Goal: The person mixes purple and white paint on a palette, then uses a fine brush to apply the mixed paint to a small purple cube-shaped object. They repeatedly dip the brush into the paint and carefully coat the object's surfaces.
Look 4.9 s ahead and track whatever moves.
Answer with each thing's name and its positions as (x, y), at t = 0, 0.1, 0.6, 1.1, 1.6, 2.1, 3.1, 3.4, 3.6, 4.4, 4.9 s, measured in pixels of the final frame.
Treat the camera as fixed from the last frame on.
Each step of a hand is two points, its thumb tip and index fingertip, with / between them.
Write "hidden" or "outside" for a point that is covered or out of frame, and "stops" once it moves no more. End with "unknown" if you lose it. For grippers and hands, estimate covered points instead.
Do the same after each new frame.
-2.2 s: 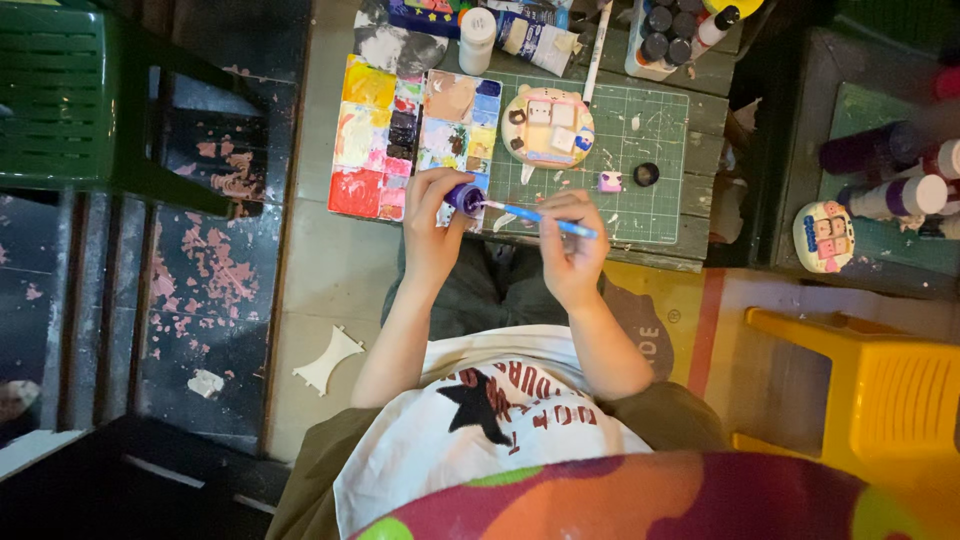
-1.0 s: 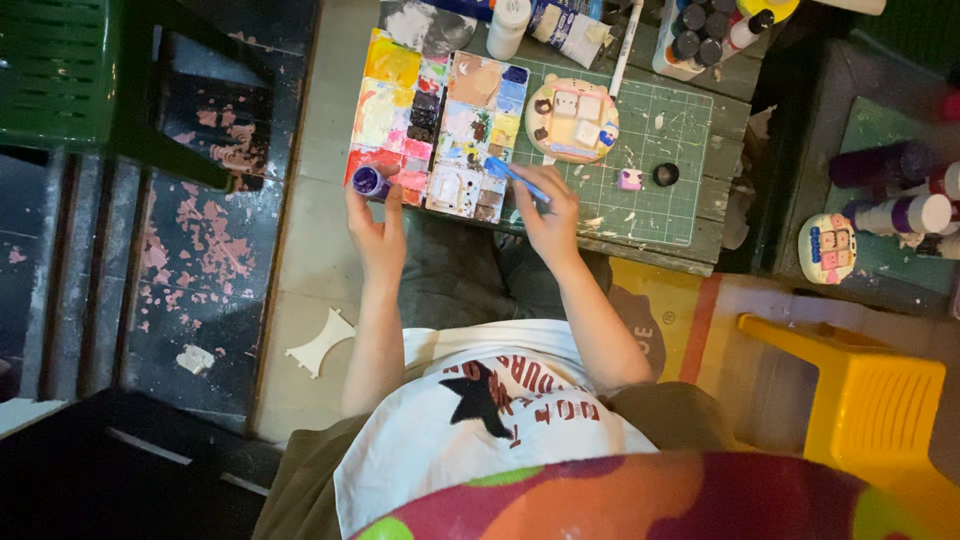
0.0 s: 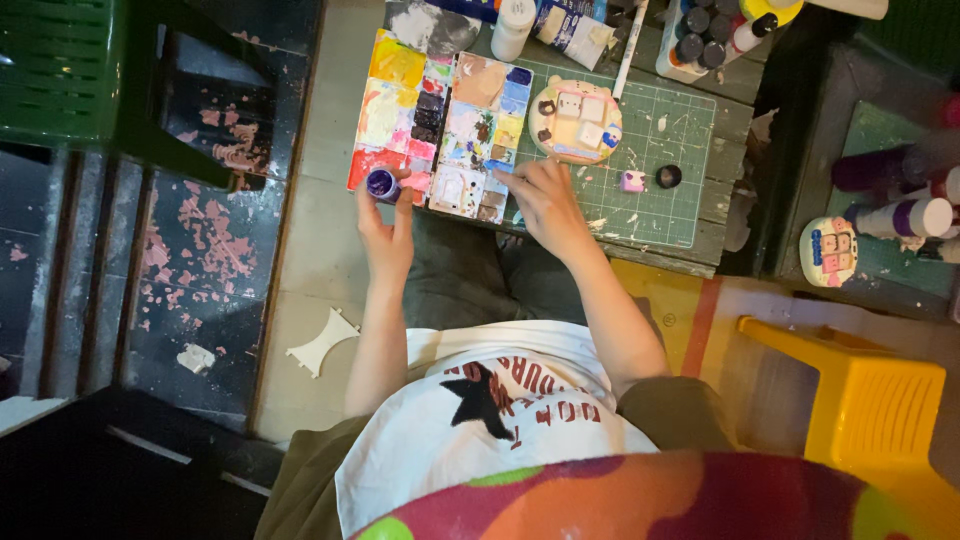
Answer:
small purple paint bottle: (382, 186) (387, 185) (398, 184) (418, 180) (422, 182) (446, 179) (440, 180) (444, 179) (449, 183) (515, 200) (623, 225)
black bottle cap: (667, 175) (667, 175) (667, 175) (667, 175) (667, 175) (667, 175) (667, 175) (667, 175) (667, 175) (667, 175) (609, 212)
short blue paintbrush: (497, 166) (499, 167) (500, 167) (507, 166) (511, 165) (504, 199) (516, 167) (517, 165) (520, 165) (558, 176) (558, 176)
left hand: (407, 190)/(392, 173) (409, 190)/(398, 175) (422, 188)/(410, 174) (430, 182)/(417, 163) (434, 183)/(420, 166) (449, 192)/(443, 161) (443, 194)/(437, 164) (449, 192)/(442, 163) (455, 195)/(447, 167) (520, 212)/(512, 180) (622, 244)/(628, 210)
right hand: (517, 196)/(498, 172) (519, 194)/(501, 170) (520, 190)/(504, 169) (525, 186)/(518, 164) (529, 185)/(526, 161) (529, 219)/(520, 201) (541, 189)/(530, 167) (548, 190)/(532, 166) (551, 189)/(535, 167) (728, 208)/(781, 188) (658, 249)/(672, 212)

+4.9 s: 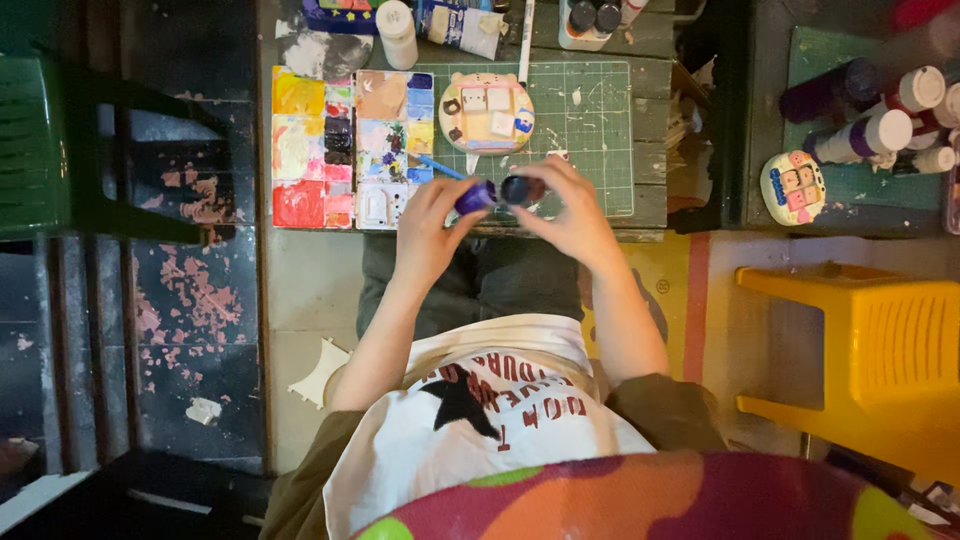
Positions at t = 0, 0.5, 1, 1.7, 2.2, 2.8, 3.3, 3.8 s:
small purple paint bottle: (474, 198) (494, 211) (496, 232) (508, 220) (616, 116) (617, 104) stops
black bottle cap: (518, 191) (515, 206) hidden hidden (630, 117) (624, 97) stops
white paint bottle: (398, 36) (398, 36) (398, 36) (398, 36) (398, 36) (390, 20) (484, 221) (460, 222)
white bottle cap: (394, 18) (394, 18) (394, 18) (394, 18) (394, 18) (387, 2) (502, 206) (545, 192)
left hand: (481, 216)/(471, 183) (501, 224)/(495, 192) (504, 219)/(498, 252) (520, 235)/(507, 223) (472, 115)/(423, 53) (431, 3)/outside (509, 229)/(496, 197) (485, 250)/(488, 238)
right hand: (518, 214)/(516, 175) (523, 226)/(517, 189) (538, 243)/(526, 222) (536, 217)/(535, 211) (608, 121)/(639, 94) (615, 96)/(653, 63) (499, 188)/(508, 184) (561, 213)/(557, 172)

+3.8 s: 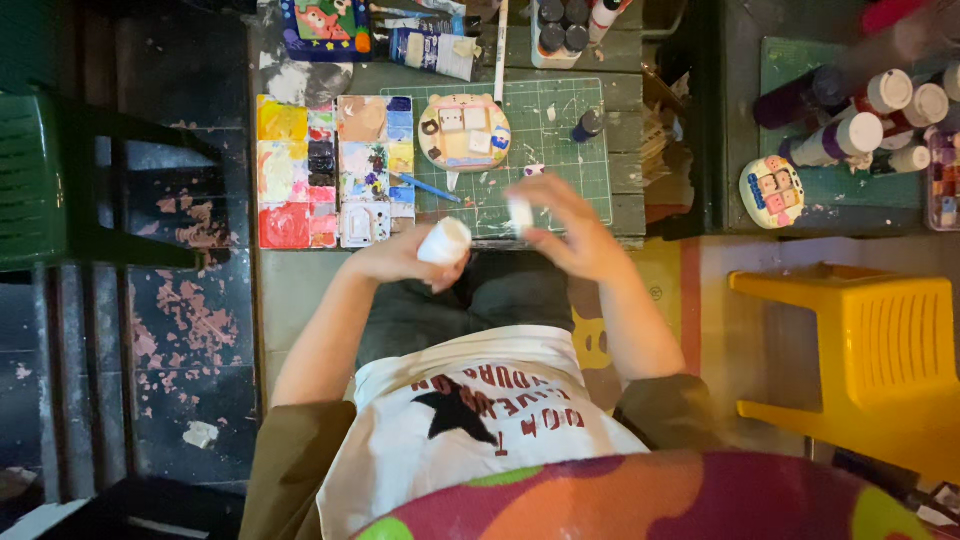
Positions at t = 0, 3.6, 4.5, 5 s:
white paint bottle: (442, 245) (344, 194) (366, 210) (426, 240)
white bottle cap: (519, 213) (584, 168) stops
thin red paintbrush: hidden hidden (597, 47) (385, 203)
left hand: (453, 275)/(457, 263) (365, 192)/(334, 169) (392, 216)/(364, 192) (447, 255)/(440, 221)

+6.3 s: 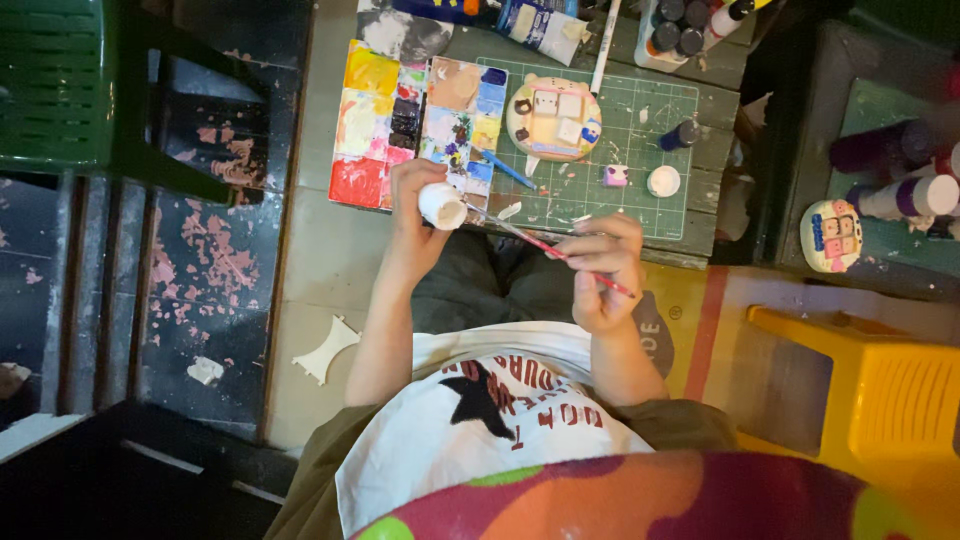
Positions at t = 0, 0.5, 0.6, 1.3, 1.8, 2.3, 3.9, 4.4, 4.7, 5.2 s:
short blue paintbrush: (506, 170) (506, 170) (506, 170) (524, 179) (524, 195) (537, 192) (529, 188) stops
white paint bottle: (441, 206) (432, 209) (428, 206) (422, 204) (484, 232) (411, 218) (407, 199) (378, 193) (392, 191) (448, 193)
thin red paintbrush: (543, 246) (610, 244) (642, 211) (594, 215) (600, 218) (609, 212) (386, 178) (346, 179) (358, 174) (402, 179)
left hand: (456, 209)/(438, 175) (457, 201)/(430, 179) (455, 199)/(427, 177) (451, 198)/(422, 181) (506, 244)/(493, 212) (443, 219)/(417, 195) (442, 209)/(423, 178) (413, 200)/(389, 176) (423, 198)/(399, 174) (474, 199)/(451, 173)
right hand: (579, 266)/(582, 261) (640, 259)/(631, 246) (642, 233)/(625, 211) (554, 199)/(583, 217) (552, 222)/(583, 245) (570, 214)/(594, 236) (495, 84)/(500, 49) unknown

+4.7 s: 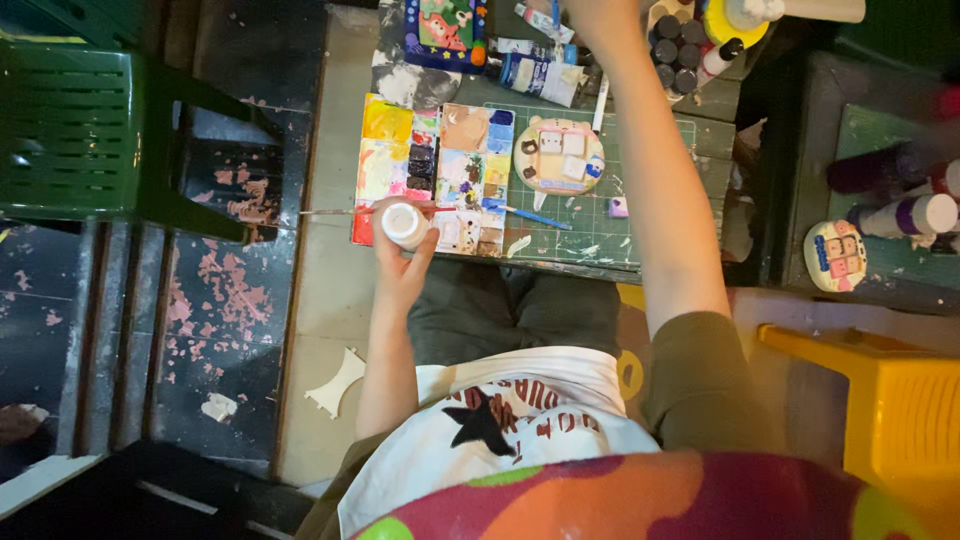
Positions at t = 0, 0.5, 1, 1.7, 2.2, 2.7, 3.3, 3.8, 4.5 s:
white paint bottle: (405, 225) (460, 226) (492, 226) (505, 252) (511, 256) (515, 254) (473, 238) (467, 237) (480, 236)
thin red paintbrush: (372, 210) (415, 213) (438, 213) (459, 234) (462, 240) (467, 243) (427, 230) (420, 229) (431, 233)
long blue paintbrush with white end: hidden (638, 111) (650, 229) (548, 285) (563, 291) (562, 275) (587, 243) (561, 257) (525, 271)
left hand: (435, 231)/(412, 209) (485, 231)/(463, 206) (512, 227)/(492, 198) (533, 235)/(507, 222) (535, 237)/(513, 225) (525, 243)/(514, 226) (486, 233)/(467, 214) (480, 233)/(459, 212) (478, 240)/(470, 217)

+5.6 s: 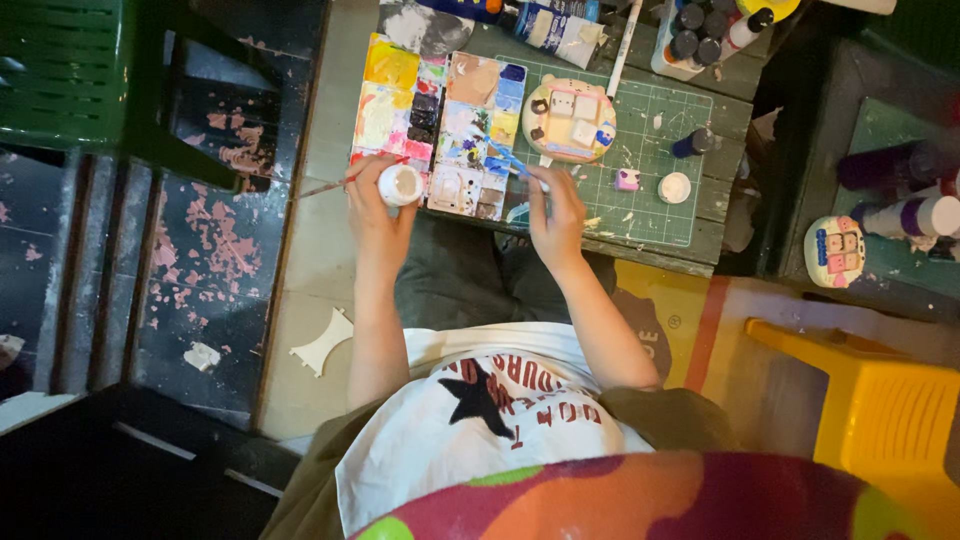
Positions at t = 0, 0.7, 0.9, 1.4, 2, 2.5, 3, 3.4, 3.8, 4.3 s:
white paint bottle: (401, 185) (397, 190) (397, 191) (395, 195) (399, 194) (407, 195) (437, 218) (480, 246) (446, 235) (416, 218)
thin red paintbrush: (348, 180) (344, 185) (343, 186) (344, 189) (346, 188) (353, 187) (410, 192) (467, 213) (546, 162) (541, 160)
left hand: (415, 195)/(389, 161) (412, 199)/(384, 166) (411, 201)/(382, 169) (411, 204)/(382, 173) (413, 204)/(386, 172) (421, 204)/(397, 173) (467, 228)/(446, 196) (502, 265)/(497, 228) (470, 252)/(461, 220) (442, 229)/(424, 202)
right hand: (534, 180)/(531, 169) (525, 200)/(519, 184) (522, 206)/(513, 184) (528, 201)/(528, 187) (526, 203)/(525, 186) (538, 189)/(533, 172) (519, 230)/(525, 206) (520, 232)/(516, 220) (594, 170)/(582, 164) (549, 167)/(541, 163)

